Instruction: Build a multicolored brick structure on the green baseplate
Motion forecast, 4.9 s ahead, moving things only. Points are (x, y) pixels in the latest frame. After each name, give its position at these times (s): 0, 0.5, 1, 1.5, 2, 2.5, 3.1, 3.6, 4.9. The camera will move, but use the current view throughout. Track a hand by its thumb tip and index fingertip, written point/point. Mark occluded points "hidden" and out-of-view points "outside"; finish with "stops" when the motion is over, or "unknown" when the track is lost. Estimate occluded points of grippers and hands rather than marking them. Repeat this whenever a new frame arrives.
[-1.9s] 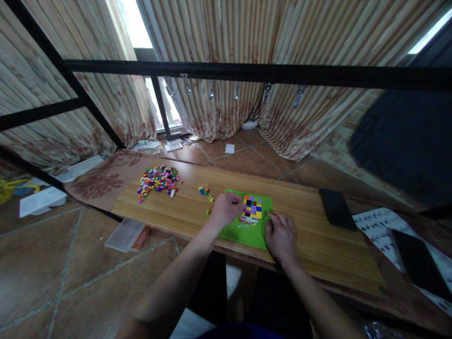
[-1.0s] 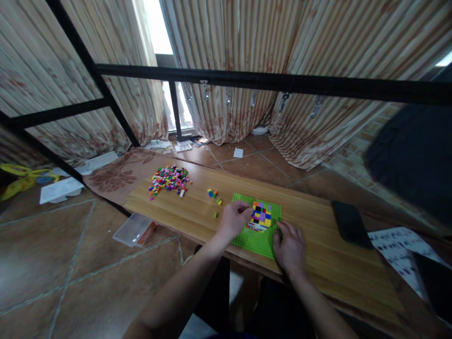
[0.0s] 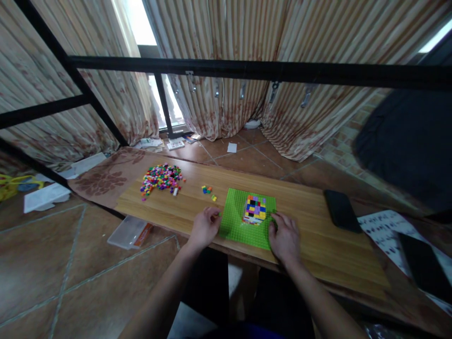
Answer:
left hand: (219, 218)/(222, 214) (255, 218)/(260, 212) (258, 218)/(260, 210) (252, 224)/(261, 209) (248, 223)/(258, 206) (210, 211)/(211, 201) (211, 203)/(217, 194) (213, 202)/(215, 198) (217, 207)/(219, 202)

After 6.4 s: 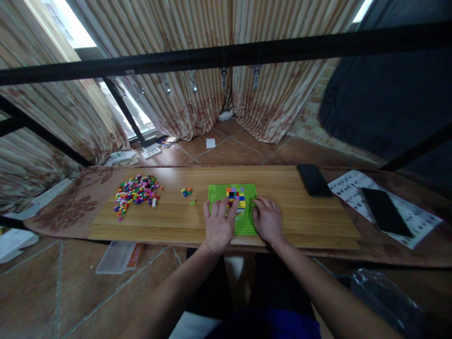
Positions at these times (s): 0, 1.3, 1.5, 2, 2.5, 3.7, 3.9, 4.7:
teal brick: hidden hidden hidden hidden hidden hidden (182, 196) (215, 209)
left hand: (233, 213)/(238, 201) (189, 211)/(187, 202) (193, 208)/(193, 203) (193, 208)/(195, 208) (191, 208)/(192, 207) (182, 197)/(186, 191) (182, 200)/(187, 195) (217, 211)/(221, 205)

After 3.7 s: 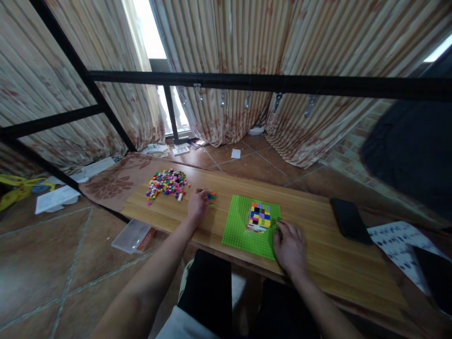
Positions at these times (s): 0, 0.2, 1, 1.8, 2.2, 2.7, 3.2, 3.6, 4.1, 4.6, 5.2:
teal brick: hidden (206, 197) (240, 218) (250, 220) hidden hidden hidden hidden hidden hidden hidden
orange brick: (213, 193) (213, 193) (213, 193) (213, 193) (213, 193) (213, 193) (213, 193) (213, 193) hidden hidden (242, 215)
left hand: (206, 198)/(211, 193) (206, 200)/(210, 197) (241, 221)/(245, 216) (250, 224)/(254, 218) (256, 223)/(261, 218) (254, 227)/(260, 217) (255, 230)/(260, 219) (249, 225)/(252, 210) (215, 193)/(213, 189) (213, 190)/(214, 191) (245, 213)/(243, 216)

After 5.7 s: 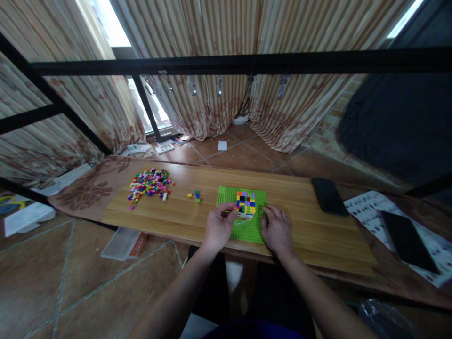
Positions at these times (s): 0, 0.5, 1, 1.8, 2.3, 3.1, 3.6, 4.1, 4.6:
lime green brick: (198, 201) (198, 201) (198, 201) (198, 201) (198, 201) (198, 201) (198, 201) (198, 203) (216, 218)
left hand: (237, 212)/(239, 208) (239, 211)/(240, 209) (241, 211)/(240, 210) (241, 211)/(242, 211) (241, 205)/(239, 208) (241, 204)/(237, 207) (188, 211)/(189, 210) (197, 206)/(199, 199) (216, 218)/(218, 215)

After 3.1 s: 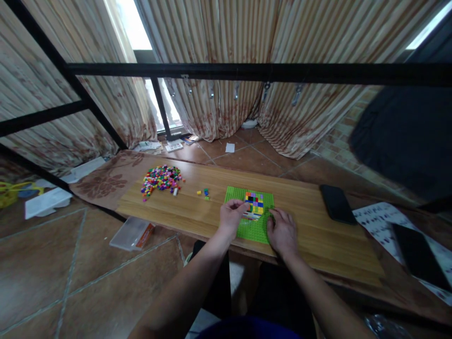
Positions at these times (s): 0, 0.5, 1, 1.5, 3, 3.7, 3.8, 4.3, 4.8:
lime green brick: (207, 199) (207, 199) (206, 201) (223, 216) hidden hidden hidden hidden hidden
left hand: (250, 204)/(246, 206) (197, 207)/(198, 206) (205, 203)/(207, 197) (223, 215)/(226, 213) (243, 208)/(246, 208) (247, 206)/(246, 206) (247, 205)/(246, 206) (221, 204)/(221, 200) (210, 198)/(210, 187)
right hand: (271, 218)/(269, 212) (270, 219)/(269, 211) (270, 219)/(268, 212) (271, 220)/(268, 212) (271, 219)/(268, 211) (270, 219)/(268, 212) (270, 219)/(269, 211) (273, 217)/(269, 211) (280, 216)/(276, 213)

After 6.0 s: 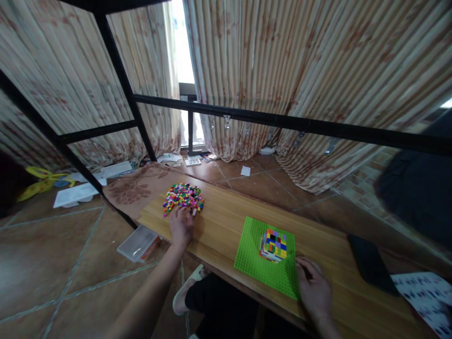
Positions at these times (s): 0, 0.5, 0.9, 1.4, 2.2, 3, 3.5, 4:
left hand: (191, 214)/(190, 208) (195, 211)/(193, 209) (193, 215)/(191, 208) (219, 252)/(217, 240) (271, 264)/(268, 238) (259, 265)/(265, 243) stops
right hand: (297, 265)/(294, 261) (297, 265)/(293, 261) (298, 263)/(293, 259) (291, 261)/(295, 242) (268, 254)/(277, 234) (265, 256)/(278, 233) (266, 258)/(276, 235) (267, 259)/(273, 240)

